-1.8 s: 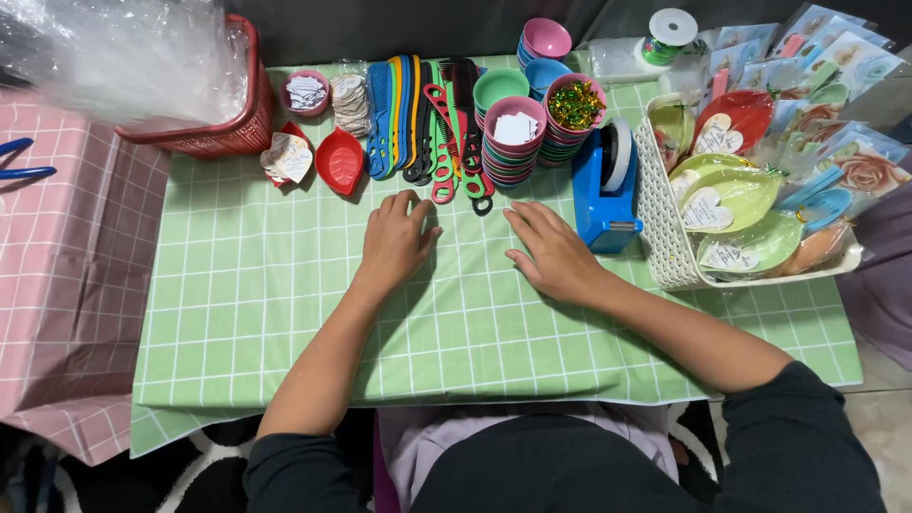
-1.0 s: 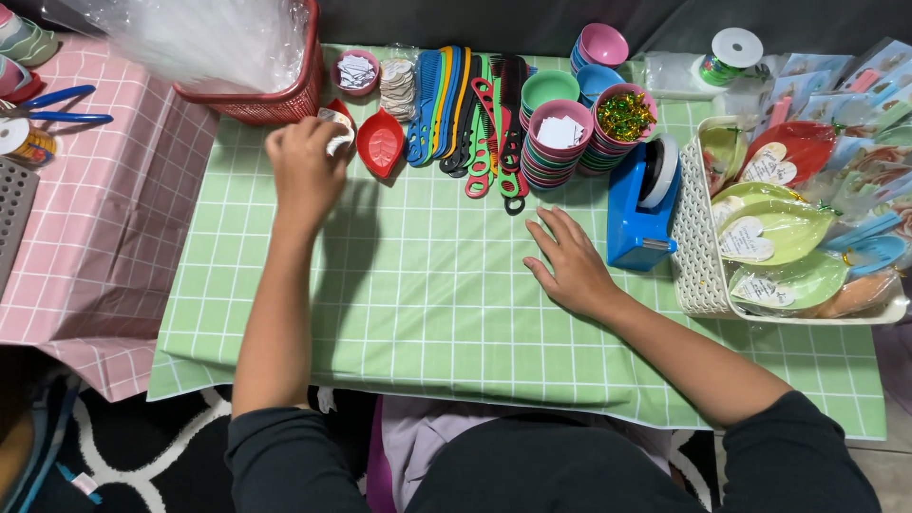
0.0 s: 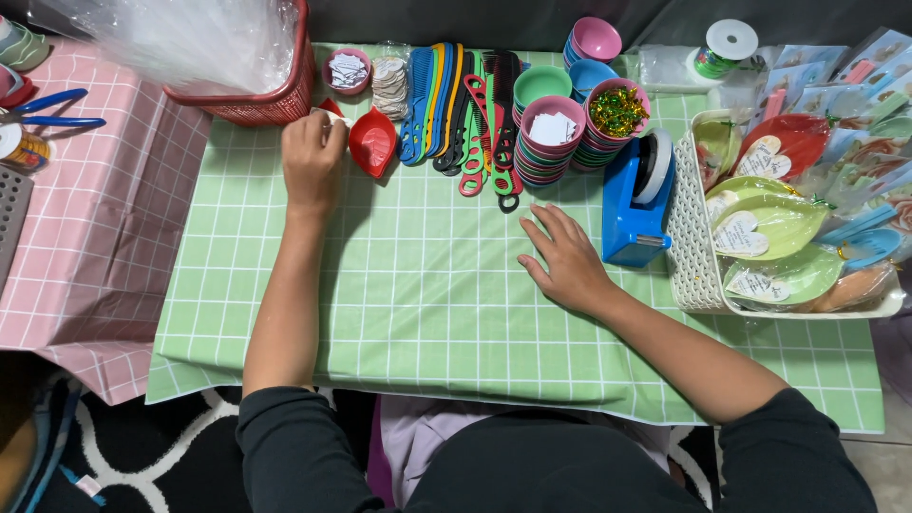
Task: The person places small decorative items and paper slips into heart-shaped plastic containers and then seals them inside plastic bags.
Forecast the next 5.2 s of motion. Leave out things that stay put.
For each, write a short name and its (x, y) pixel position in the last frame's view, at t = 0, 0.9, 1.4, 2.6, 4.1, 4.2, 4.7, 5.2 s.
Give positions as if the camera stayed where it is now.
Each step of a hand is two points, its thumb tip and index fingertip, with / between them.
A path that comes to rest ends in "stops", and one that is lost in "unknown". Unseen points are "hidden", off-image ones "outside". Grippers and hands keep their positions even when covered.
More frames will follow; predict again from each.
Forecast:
red leaf-shaped plastic dish: (372, 143) (376, 137) (375, 130) (459, 244) (459, 244) (459, 244) (461, 237) (450, 209)
heart-shaped paper tag: hidden (376, 141) (377, 137) (451, 237) hidden hidden (460, 232) (448, 214)
clear plastic bag: hidden hidden hidden hidden (507, 257) (506, 259) (512, 279) (494, 283)
left hand: (334, 120)/(336, 131) (384, 169)/(377, 161) (381, 163)/(374, 159) (193, 67)/(181, 84) (479, 219)/(492, 230) (476, 212)/(491, 227) (473, 238)/(455, 180) (465, 229)/(438, 168)
right hand: (520, 258)/(522, 222) (520, 257)/(522, 221) (520, 256)/(521, 221) (521, 257)/(521, 220) (532, 252)/(524, 257) (535, 249)/(528, 257) (538, 246)/(531, 241) (524, 277)/(527, 230)

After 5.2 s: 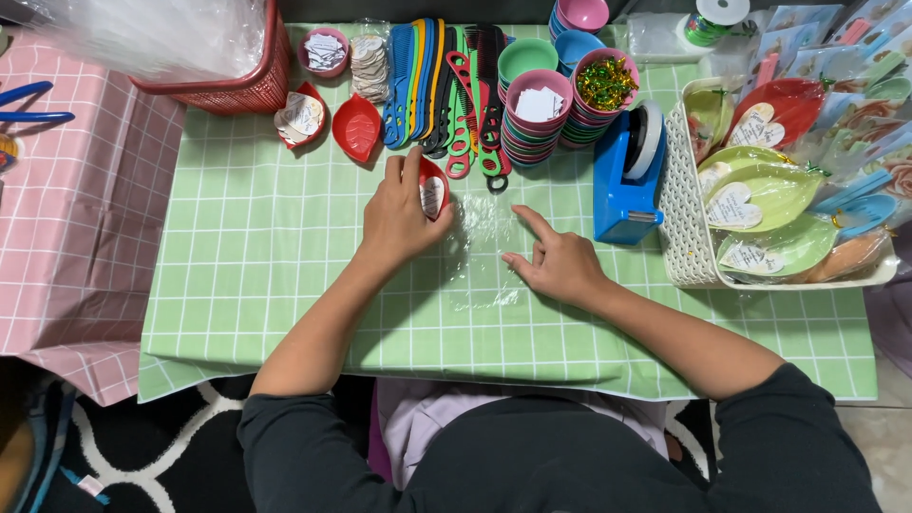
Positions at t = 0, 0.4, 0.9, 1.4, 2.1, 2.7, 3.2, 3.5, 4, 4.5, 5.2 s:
red leaf-shaped plastic dish: (430, 191) (488, 234) (517, 253) (521, 231) (529, 198) (525, 191) (524, 192) (518, 200) (515, 203) (510, 207) (509, 209)
heart-shaped paper tag: (432, 197) (488, 238) (515, 258) (516, 240) (526, 201) (524, 196) (519, 197) (514, 206) (513, 208) (508, 213) (507, 216)
clear plastic bag: (484, 256) (484, 256) (484, 256) (472, 268) (466, 272) (486, 277) stops
left hand: (449, 211)/(418, 149) (511, 264)/(493, 187) (473, 218)/(464, 200) (462, 226)/(460, 221) (481, 228)/(478, 222) (494, 236)/(485, 218) (492, 234)/(485, 210) (489, 228)/(478, 204) (488, 223)/(474, 186) (489, 224)/(481, 178) (487, 224)/(478, 178)
right hand: (512, 258)/(514, 210) (516, 240)/(504, 224) (523, 231)/(514, 222) (538, 209)/(522, 213) (550, 200)/(544, 179) (546, 203)/(559, 159) (542, 205)/(557, 161) (537, 210)/(546, 163) (537, 207)/(543, 163) (533, 213)/(538, 170) (533, 215)/(536, 174)

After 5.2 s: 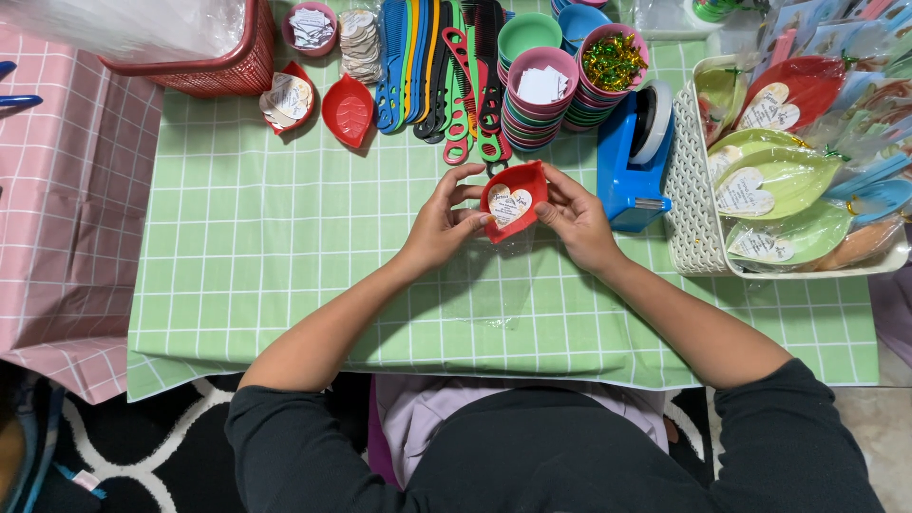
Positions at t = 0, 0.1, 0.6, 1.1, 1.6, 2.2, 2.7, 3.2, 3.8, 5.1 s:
red leaf-shaped plastic dish: (514, 200) (514, 201) (511, 204) (507, 211) (500, 225) (499, 228) (494, 239) (488, 252) (482, 267) (485, 256)
heart-shaped paper tag: (509, 205) (509, 207) (507, 208) (503, 215) (496, 229) (495, 230) (490, 242) (483, 255) (475, 270) (479, 258)
clear plastic bag: (497, 271) (497, 271) (497, 271) (494, 268) (489, 268) (491, 265) (487, 264) (481, 267) (479, 266) (485, 253)
left hand: (489, 214)/(480, 166) (489, 214)/(479, 165) (488, 214)/(480, 167) (489, 214)/(481, 167) (487, 211)/(484, 170) (483, 205)/(491, 186) (480, 205)/(476, 199) (486, 207)/(481, 203) (488, 208)/(482, 205) (490, 216)/(487, 182)
right hand: (537, 204)/(540, 161) (536, 205)/(539, 161) (535, 206)/(535, 162) (528, 212)/(524, 172) (517, 231)/(515, 176) (516, 242)/(519, 177) (513, 239)/(512, 196) (506, 231)/(505, 214) (509, 223)/(512, 219) (514, 218)/(534, 179)

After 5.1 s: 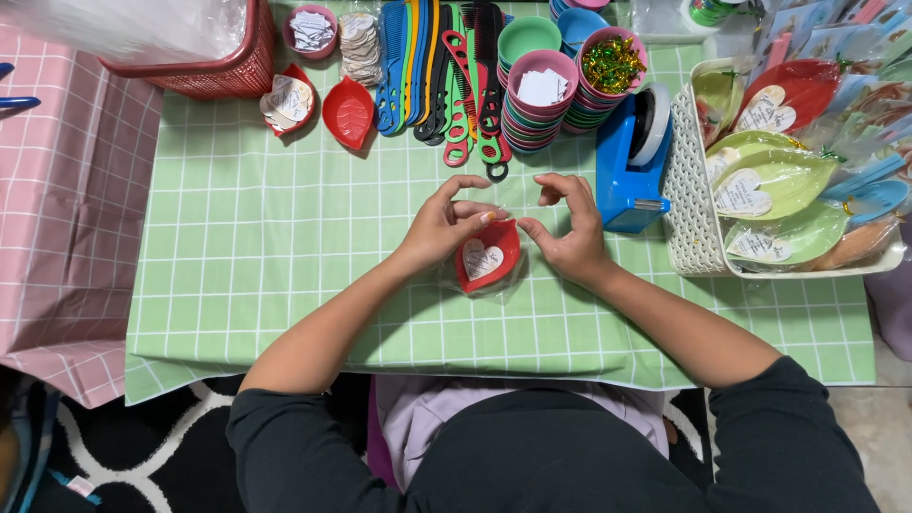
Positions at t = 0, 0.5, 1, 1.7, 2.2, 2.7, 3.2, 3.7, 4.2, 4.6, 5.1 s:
red leaf-shaped plastic dish: (487, 256) (489, 237) (487, 233) (485, 239) (484, 241) (488, 248) (487, 252) (491, 256) (502, 256) (506, 254) (515, 261)
heart-shaped paper tag: (482, 259) (486, 243) (484, 238) (482, 245) (483, 246) (485, 252) (485, 255) (488, 259) (500, 261) (504, 259) (511, 268)
clear plastic bag: (487, 254) (489, 236) (487, 231) (485, 236) (484, 238) (488, 245) (487, 249) (491, 254) (500, 256) (505, 254) (512, 261)
left hand: (492, 217)/(489, 183) (481, 199)/(479, 175) (476, 194)/(478, 175) (454, 182)/(474, 166) (477, 193)/(487, 186) (498, 207)/(494, 195) (494, 208)/(492, 204) (497, 217)/(502, 203) (494, 212)/(494, 211) (491, 208)/(485, 196) (493, 213)/(490, 208)
right hand: (517, 219)/(537, 180) (529, 213)/(503, 206) (503, 197)/(494, 180) (497, 204)/(487, 193) (504, 193)/(492, 197) (507, 193)/(491, 204) (501, 198)/(491, 209) (504, 201)/(494, 216) (499, 213)/(478, 203) (507, 209)/(491, 214) (500, 219)/(499, 229)

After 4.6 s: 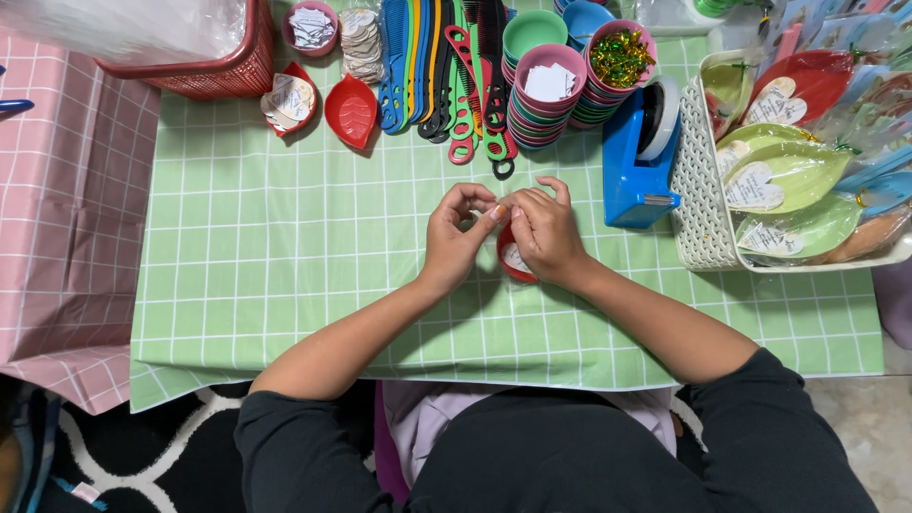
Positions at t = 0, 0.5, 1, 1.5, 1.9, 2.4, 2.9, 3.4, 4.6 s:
red leaf-shaped plastic dish: (517, 254) (526, 260) (522, 263) (506, 253) (511, 281) (494, 259) (488, 249) stops
heart-shaped paper tag: (514, 258) (522, 267) (514, 262) (506, 256) (507, 287) (491, 266) (486, 256) stops
clear plastic bag: (516, 254) (523, 260) (520, 259) (505, 259) (511, 281) (494, 256) (490, 248) stops
left hand: (502, 208)/(495, 195) (503, 212)/(500, 207) (505, 215)/(499, 204) (514, 222)/(505, 187) (518, 242)/(529, 241) (494, 216)/(505, 217) (487, 208)/(498, 205) (486, 209)/(499, 206) (483, 198)/(494, 195)
right hand: (516, 207)/(500, 213) (510, 218)/(508, 228) (487, 237)/(503, 236) (516, 209)/(490, 202) (508, 231)/(480, 220) (594, 162)/(580, 138) (644, 34)/(644, 24) (623, 33)/(624, 42) (555, 188)/(553, 181)

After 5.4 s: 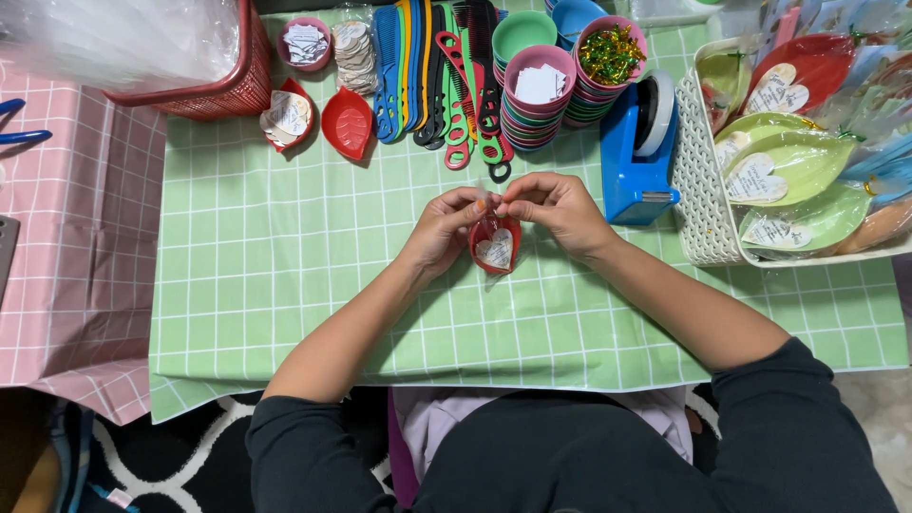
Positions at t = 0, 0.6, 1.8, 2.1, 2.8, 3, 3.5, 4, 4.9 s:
red leaf-shaped plastic dish: (494, 244) (498, 246) (498, 252) (497, 251) (493, 250) (495, 250) (491, 250) (491, 268) (483, 243)
heart-shaped paper tag: (494, 249) (496, 252) (495, 260) (496, 258) (490, 255) (493, 255) (489, 256) (486, 273) (477, 250)
clear plastic bag: (494, 244) (498, 246) (498, 252) (497, 251) (493, 250) (495, 250) (491, 250) (491, 266) (483, 243)
shiny metallic twist tie: (497, 208) (498, 215) (498, 212) (497, 212) (493, 216) (495, 216) (492, 215) (498, 231) (499, 216)
left hand: (486, 201)/(488, 195) (493, 206)/(493, 202) (496, 206)/(494, 201) (496, 205)/(495, 201) (495, 204)/(497, 199) (496, 207)/(496, 201) (490, 206)/(484, 194) (505, 228)/(491, 206) (490, 209)/(491, 193)
right hand: (502, 206)/(501, 193) (496, 201)/(500, 185) (505, 201)/(508, 202) (498, 206)/(502, 208) (498, 205)/(499, 213) (498, 206)/(498, 214) (493, 212)/(495, 213) (494, 235)/(487, 213) (498, 214)/(501, 213)

